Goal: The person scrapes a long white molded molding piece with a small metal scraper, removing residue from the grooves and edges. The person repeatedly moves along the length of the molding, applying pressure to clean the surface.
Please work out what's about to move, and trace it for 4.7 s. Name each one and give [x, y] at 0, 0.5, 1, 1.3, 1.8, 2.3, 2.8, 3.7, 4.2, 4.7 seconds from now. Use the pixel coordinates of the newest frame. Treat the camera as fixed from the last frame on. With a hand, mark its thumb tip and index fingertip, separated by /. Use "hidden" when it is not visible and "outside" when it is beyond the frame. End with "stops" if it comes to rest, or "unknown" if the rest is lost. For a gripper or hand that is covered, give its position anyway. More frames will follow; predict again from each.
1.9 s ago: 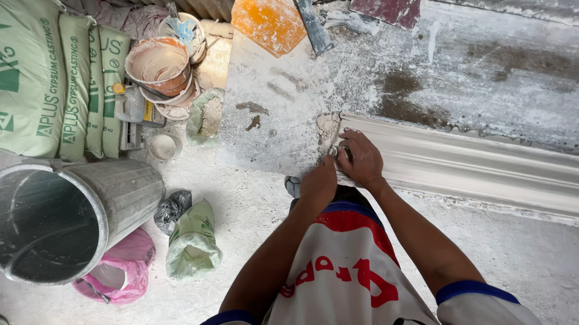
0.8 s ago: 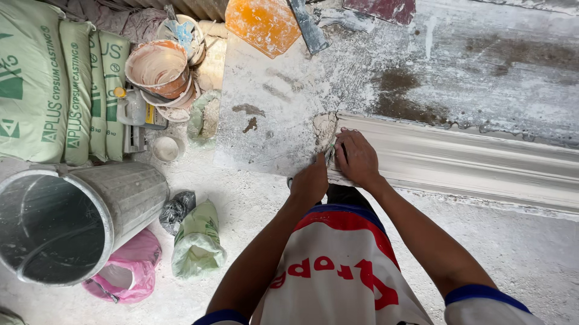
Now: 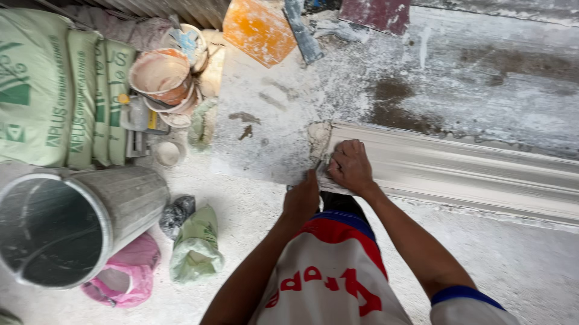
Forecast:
small metal scraper with purple and yellow handle: [316, 169] [316, 169] [319, 167] [321, 166] [319, 170] [317, 174] [308, 163] [323, 185] [214, 163] [235, 167]
left hand: [312, 189]/[310, 175] [311, 183]/[311, 173] [322, 171]/[319, 160] [313, 173]/[313, 163] [321, 169]/[319, 163] [313, 193]/[312, 180] [311, 176]/[306, 163] [315, 208]/[317, 196] [202, 158]/[196, 151] [231, 163]/[216, 158]
right hand: [333, 163]/[335, 161] [335, 168]/[338, 165] [336, 170]/[338, 168] [337, 169]/[339, 169] [341, 168]/[345, 169] [340, 169]/[343, 170] [340, 172]/[342, 174] [337, 171]/[340, 173] [361, 179]/[359, 175] [381, 180]/[378, 178]

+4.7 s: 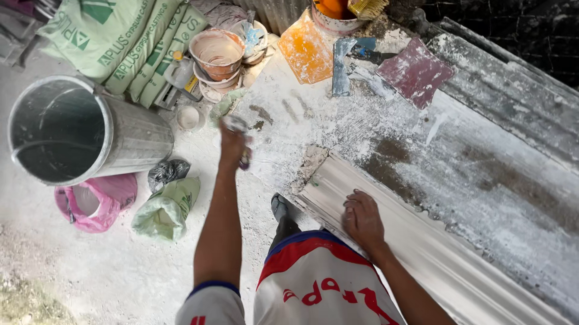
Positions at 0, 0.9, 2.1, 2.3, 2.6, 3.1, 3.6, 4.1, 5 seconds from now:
small metal scraper with purple and yellow handle: [240, 137] [376, 184] [397, 199] [359, 167] [386, 189] [379, 179] [350, 182] [358, 201] [414, 250]
left hand: [238, 132]/[229, 122] [378, 192]/[375, 196] [378, 198]/[379, 185] [342, 173]/[349, 156] [367, 185]/[369, 172] [379, 191]/[384, 188] [325, 176]/[344, 175] [340, 190]/[358, 192] [403, 247]/[406, 243]
right hand: [349, 210]/[348, 207] [391, 213]/[382, 188] [402, 211]/[402, 196] [367, 182]/[367, 167] [391, 202]/[391, 187] [374, 240]/[383, 222] [421, 270]/[457, 277] [413, 274]/[451, 280] [400, 286]/[435, 290]

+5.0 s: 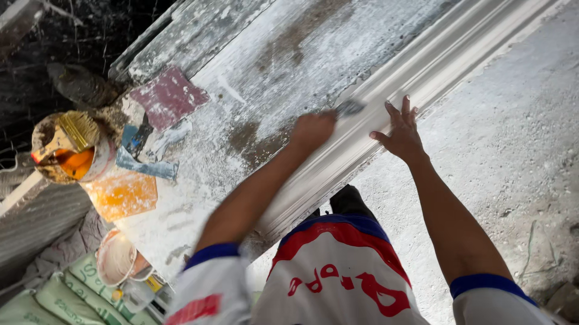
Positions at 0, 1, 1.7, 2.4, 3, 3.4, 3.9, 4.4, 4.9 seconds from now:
small metal scraper with purple and yellow handle: [336, 113] [429, 27] outside outside outside outside outside outside outside
left hand: [328, 122]/[328, 116] [415, 42]/[422, 23] [479, 3]/outside outside outside outside outside outside outside
right hand: [369, 137]/[388, 103] [489, 44]/[515, 16] [553, 7]/outside outside outside outside outside outside outside

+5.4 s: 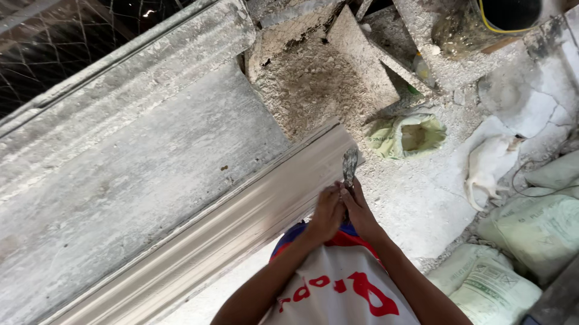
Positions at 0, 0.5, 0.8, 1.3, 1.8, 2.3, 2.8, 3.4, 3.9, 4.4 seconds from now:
small metal scraper with purple and yellow handle: [349, 179] [391, 168] [384, 168] [398, 169] [398, 166] [392, 158] [402, 162] [404, 140] [384, 135] [399, 138]
left hand: [341, 203]/[344, 189] [306, 157]/[297, 141] [303, 152]/[298, 136] [306, 146]/[304, 129] [308, 147]/[307, 129] stops
right hand: [343, 188]/[343, 175] [395, 181]/[393, 171] [390, 176]/[387, 169] [396, 174]/[394, 165] [395, 172]/[393, 163] [400, 167]/[398, 160] [397, 167]/[396, 161] [400, 147]/[397, 143] [392, 142]/[390, 142] [396, 141]/[394, 137]

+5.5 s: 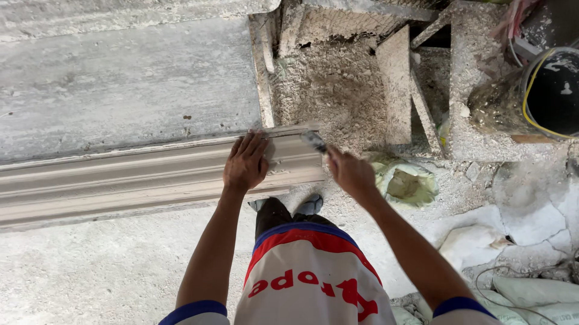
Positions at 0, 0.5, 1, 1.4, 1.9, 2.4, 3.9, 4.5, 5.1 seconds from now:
small metal scraper with purple and yellow handle: [323, 148] [363, 145] [336, 177] [333, 171] [339, 173] [347, 162] [347, 163] [342, 165] [137, 315]
left hand: [262, 158]/[266, 140] [265, 156]/[269, 138] [265, 154]/[269, 135] [264, 154]/[268, 136] [269, 152]/[273, 135] [268, 152]/[272, 134] [274, 158]/[274, 139] [297, 199]/[286, 176] [147, 321]/[153, 319]
right hand: [330, 160]/[331, 148] [363, 152]/[364, 150] [341, 182]/[338, 191] [342, 175]/[335, 186] [345, 175]/[341, 190] [353, 168]/[345, 182] [342, 166]/[335, 168] [335, 190]/[338, 176] [183, 288]/[183, 279]

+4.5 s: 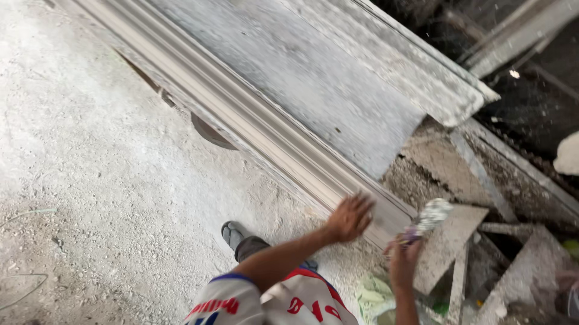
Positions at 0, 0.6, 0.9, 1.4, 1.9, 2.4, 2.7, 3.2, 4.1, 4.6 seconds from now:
small metal scraper with purple and yellow handle: [418, 228] [182, 181] [160, 193] [74, 94] outside outside outside outside outside outside
left hand: [372, 219]/[373, 200] [184, 192]/[185, 195] [168, 197]/[170, 205] [83, 101]/[77, 103] outside outside outside outside outside outside
right hand: [397, 239]/[405, 232] [232, 197]/[232, 192] [199, 159]/[200, 157] [97, 24]/[94, 18] outside outside outside outside outside outside

